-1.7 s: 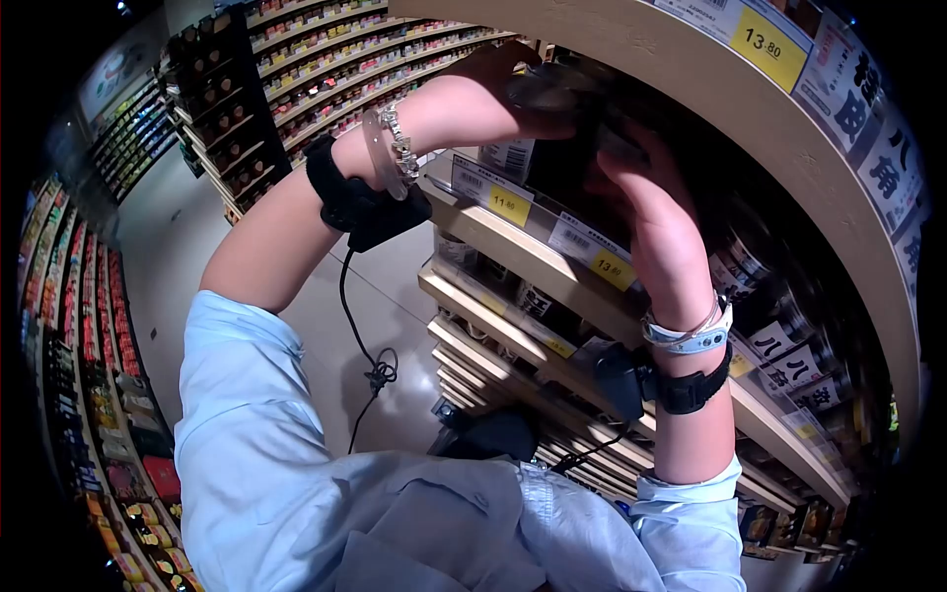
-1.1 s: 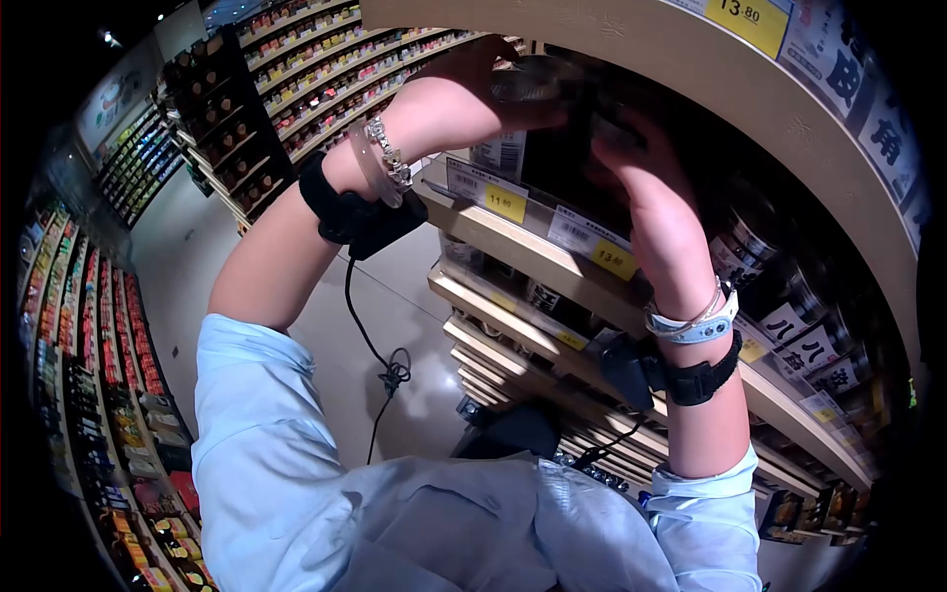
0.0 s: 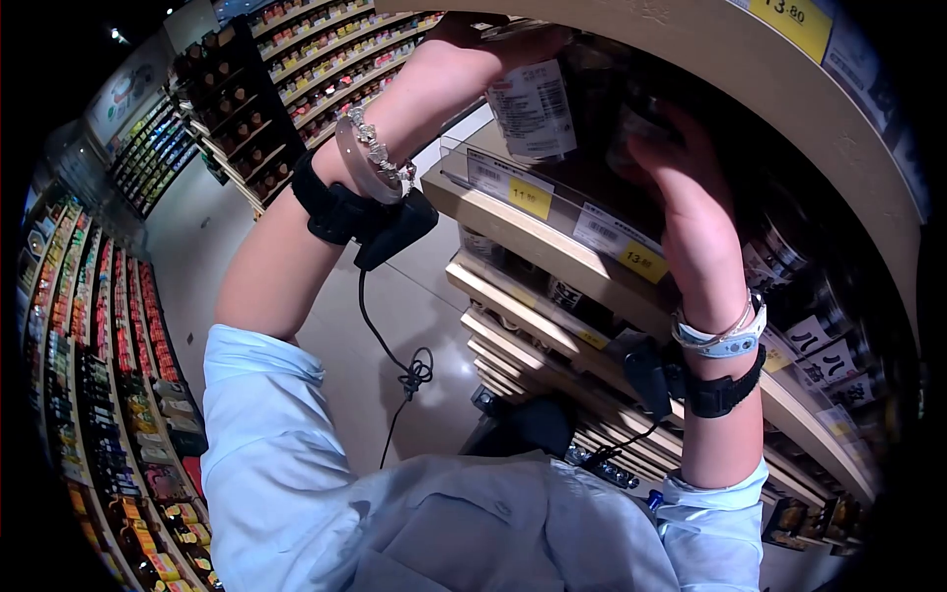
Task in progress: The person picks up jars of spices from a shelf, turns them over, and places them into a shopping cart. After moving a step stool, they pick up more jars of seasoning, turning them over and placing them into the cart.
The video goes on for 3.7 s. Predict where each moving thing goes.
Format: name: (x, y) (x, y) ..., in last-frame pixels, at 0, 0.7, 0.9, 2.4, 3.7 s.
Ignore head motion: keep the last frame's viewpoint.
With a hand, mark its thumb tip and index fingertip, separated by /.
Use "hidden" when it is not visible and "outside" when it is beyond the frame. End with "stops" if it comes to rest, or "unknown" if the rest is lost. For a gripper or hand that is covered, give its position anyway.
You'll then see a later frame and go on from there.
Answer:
clear spice jar with white label: (530, 98) (531, 118) (535, 119) hidden hidden
left hand: (544, 41)/(538, 29) (552, 92)/(548, 56) (507, 85)/(545, 72) (687, 137)/(706, 93) (621, 98)/(656, 84)

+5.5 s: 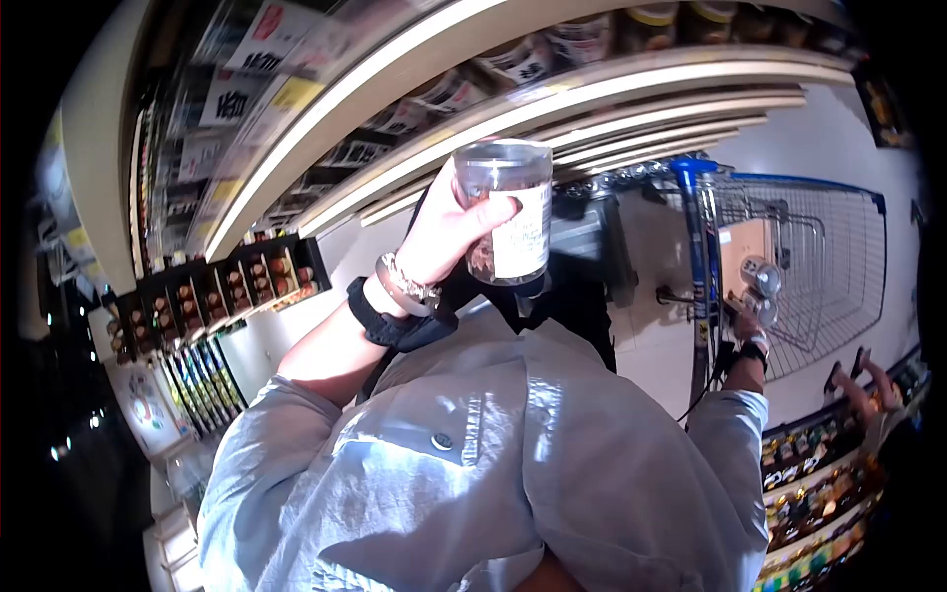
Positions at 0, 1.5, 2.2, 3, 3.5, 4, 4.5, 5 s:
clear star anise jar with silver lid: (506, 212) (255, 403) (296, 369) (158, 397) (59, 357) (50, 340) (43, 293) (51, 233)
clear star anise jar with silver lid: hidden (413, 197) (354, 358) (315, 356) (287, 359) (274, 387) (288, 389) (292, 396)
left hand: (511, 203)/(511, 150) (205, 437)/(267, 283) (214, 349)/(300, 288) (168, 440)/(125, 330) (70, 344)/(63, 383) (47, 305)/(52, 368) (44, 276)/(50, 314) (54, 233)/(51, 250)
right hand: (733, 305)/(737, 301) (411, 90)/(389, 58) (244, 349)/(327, 201) (262, 356)/(239, 168) (251, 362)/(216, 216) (246, 403)/(205, 252) (263, 403)/(224, 265) (275, 406)/(236, 293)

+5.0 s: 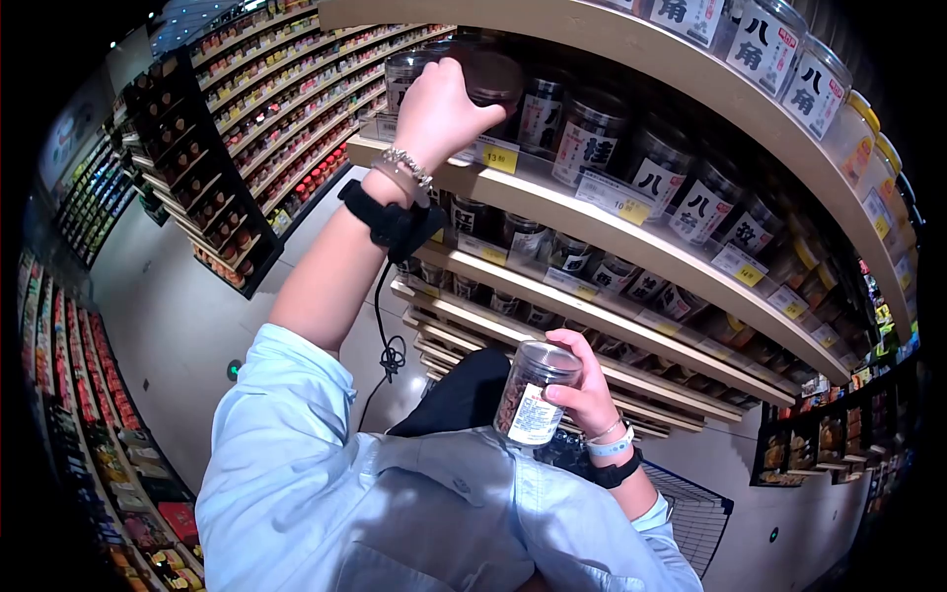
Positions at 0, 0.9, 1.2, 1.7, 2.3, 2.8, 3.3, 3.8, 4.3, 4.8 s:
clear star anise jar with silver lid: (543, 114) (543, 105) (546, 93) (541, 101) hidden hidden hidden hidden hidden hidden
clear star anise jar with silver lid: (485, 86) hidden hidden hidden hidden hidden (510, 93) hidden hidden hidden
clear star anise jar with silver lid: (536, 394) (535, 402) (528, 403) (520, 406) (511, 410) (513, 409) (504, 405) (509, 402) (514, 385) (510, 361)
left hand: (495, 101)/(452, 69) (557, 92)/(554, 62) (566, 58)/(551, 30) (574, 74)/(563, 51) (563, 69)/(564, 43) (497, 87)/(484, 75) (499, 66)/(521, 55) (541, 77)/(559, 57) unknown

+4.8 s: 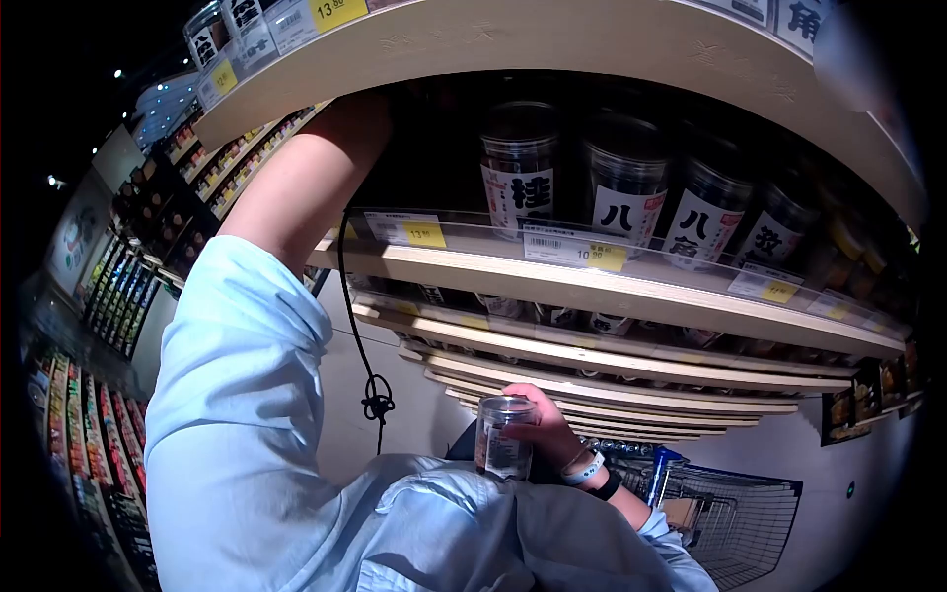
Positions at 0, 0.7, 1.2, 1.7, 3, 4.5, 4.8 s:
clear star anise jar with silver lid: (506, 437) (503, 430) (506, 438) (520, 474) (500, 481) (522, 478) (538, 479)
right hand: (506, 429)/(503, 391) (499, 423)/(503, 386) (504, 432)/(508, 392) (519, 468)/(523, 423) (670, 539)/(688, 551) (718, 467)/(675, 444) (704, 463)/(675, 444)

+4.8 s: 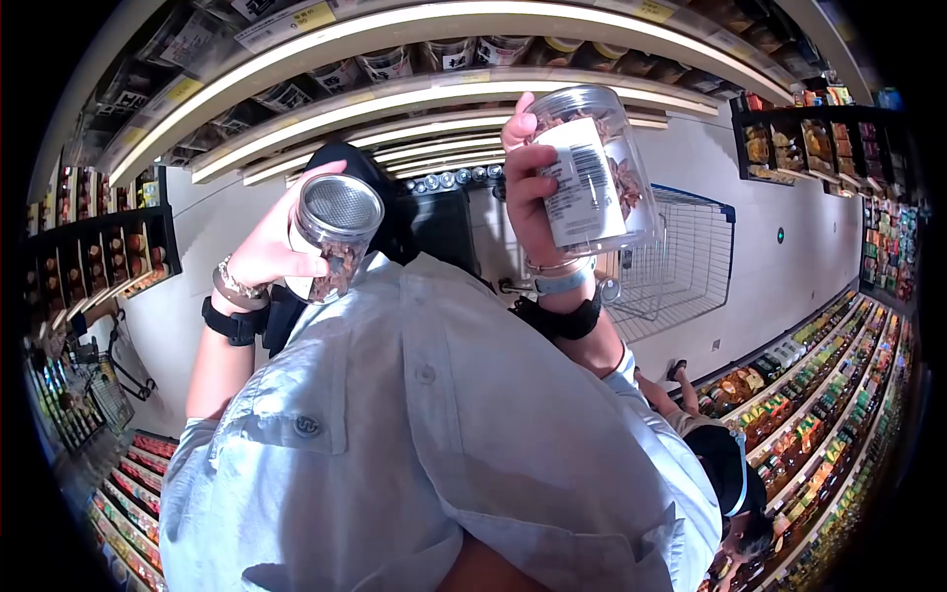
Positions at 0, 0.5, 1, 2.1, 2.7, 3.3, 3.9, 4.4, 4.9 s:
clear star anise jar with silver lid: (333, 234) (436, 208) (460, 236) (457, 225) (403, 204) (422, 211) (404, 208) (307, 219) (340, 236)
clear star anise jar with silver lid: (589, 172) (401, 296) (414, 301) (384, 319) (337, 317) (361, 312) (370, 329) (315, 341) (304, 340)
clear star anise jar with silver lid: (613, 285) (613, 285) (598, 284) (603, 156) (554, 105) (548, 326) (348, 419) (294, 391) (245, 441)
left hand: (322, 264)/(346, 166) (434, 247)/(441, 170) (452, 271)/(469, 202) (442, 276)/(479, 180) (398, 262)/(418, 148) (411, 261)/(439, 150) (411, 262)/(394, 140) (330, 264)/(289, 166) (345, 276)/(328, 183)
right hand: (599, 137)/(529, 108) (459, 308)/(468, 255) (592, 286)/(610, 280) (669, 185)/(624, 148) (651, 103)/(561, 95) (555, 304)/(579, 292) (432, 417)/(389, 345) (352, 364)/(309, 327) (326, 401)/(260, 358)

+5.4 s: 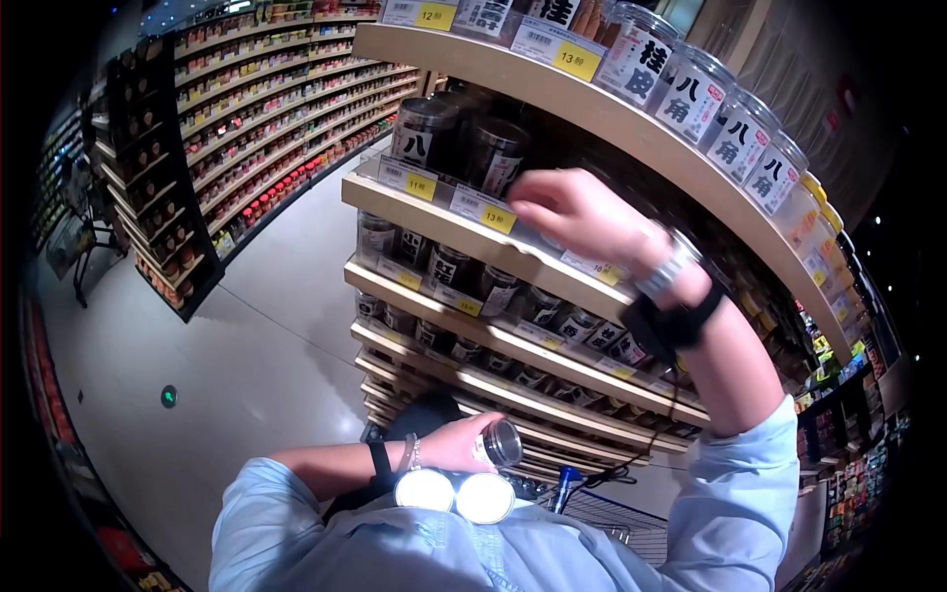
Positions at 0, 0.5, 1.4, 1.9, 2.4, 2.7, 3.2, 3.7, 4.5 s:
clear star anise jar with silver lid: (497, 444) (480, 430) (476, 417) (470, 428) (425, 430) (424, 428) (421, 424) (418, 420) (459, 208)
clear star anise jar with silver lid: (425, 491) (414, 488) (416, 478) (413, 486) (390, 490) (390, 486) (389, 480) (386, 478) (365, 494)
clear star anise jar with silver lid: (484, 497) (473, 486) (473, 472) (463, 488) (505, 177) (501, 153) (493, 143) (489, 140) hidden
left hand: (492, 470)/(502, 414) (481, 456)/(482, 400) (478, 440)/(475, 390) (473, 450)/(473, 402) (436, 449)/(423, 393) unknown
right hand: (523, 208)/(522, 202) (486, 129)/(494, 136) (478, 140)/(483, 140) (484, 498)/(431, 484) (527, 217)/(504, 156) (490, 146)/(493, 100) (476, 166)/(484, 157) (468, 161)/(470, 139) (477, 252)/(459, 175)

